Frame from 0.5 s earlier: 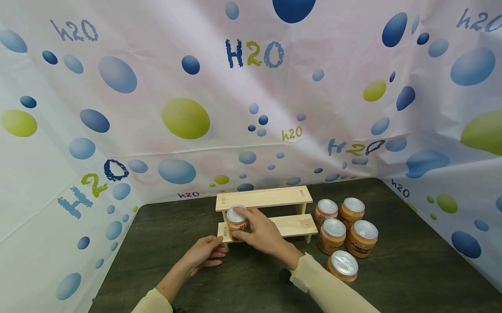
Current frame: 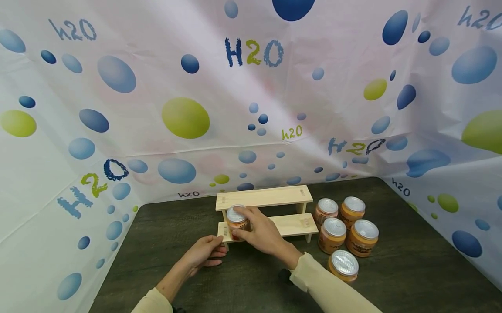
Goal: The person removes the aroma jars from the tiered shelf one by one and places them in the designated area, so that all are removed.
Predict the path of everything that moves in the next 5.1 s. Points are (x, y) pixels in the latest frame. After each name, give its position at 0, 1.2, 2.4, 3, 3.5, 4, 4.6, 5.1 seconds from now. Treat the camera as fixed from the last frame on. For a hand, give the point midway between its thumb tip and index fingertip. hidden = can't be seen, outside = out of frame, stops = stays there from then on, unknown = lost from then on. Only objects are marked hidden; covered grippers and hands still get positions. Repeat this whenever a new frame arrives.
orange aroma jar with silver lid: (238, 223) (245, 221) (272, 214) (295, 215) (318, 215) (353, 221) (380, 239) (381, 255)
right hand: (233, 220) (239, 217) (267, 210) (290, 210) (315, 210) (351, 217) (378, 234) (377, 248)

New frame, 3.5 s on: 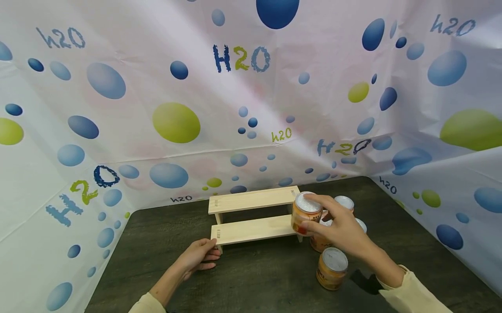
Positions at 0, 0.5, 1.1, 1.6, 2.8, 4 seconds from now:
orange aroma jar with silver lid: (307, 214) (340, 218) (366, 235) (368, 251) (363, 259) (364, 261)
right hand: (304, 209) (338, 214) (365, 230) (365, 244) (359, 258) (362, 259)

